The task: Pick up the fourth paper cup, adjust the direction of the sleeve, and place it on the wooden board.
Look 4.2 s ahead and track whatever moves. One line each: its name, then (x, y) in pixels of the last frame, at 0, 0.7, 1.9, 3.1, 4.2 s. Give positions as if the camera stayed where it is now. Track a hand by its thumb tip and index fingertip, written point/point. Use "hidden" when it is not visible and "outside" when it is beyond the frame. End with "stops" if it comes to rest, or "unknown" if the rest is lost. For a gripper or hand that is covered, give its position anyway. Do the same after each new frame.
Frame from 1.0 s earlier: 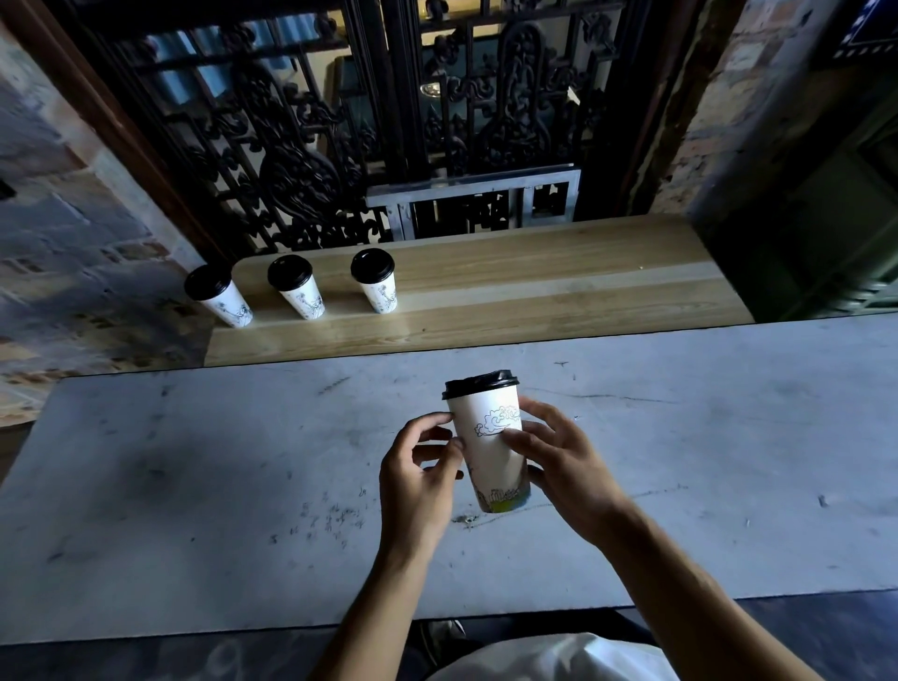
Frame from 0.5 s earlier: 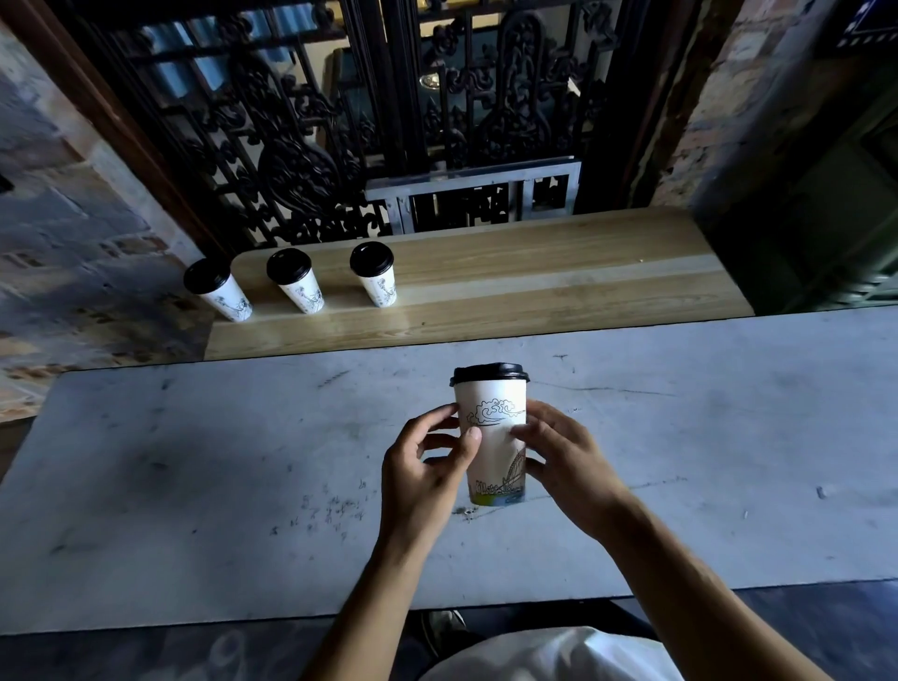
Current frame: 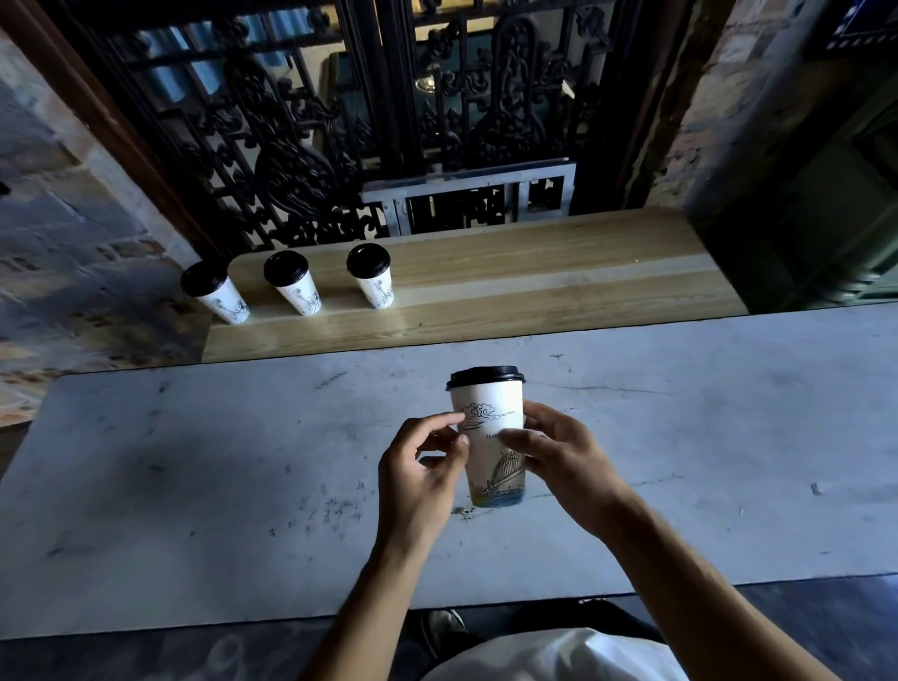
white paper cup with black lid: (490, 435) (489, 431) (493, 419) (484, 357) (462, 270)
left hand: (463, 436)/(464, 416) (459, 430)/(455, 416) (471, 423)/(457, 405) (488, 387)/(460, 357) (450, 303)/(442, 281)
right hand: (506, 435)/(492, 407) (524, 432)/(516, 397) (522, 434)/(515, 402) (498, 379)/(496, 343) (469, 298)/(476, 274)

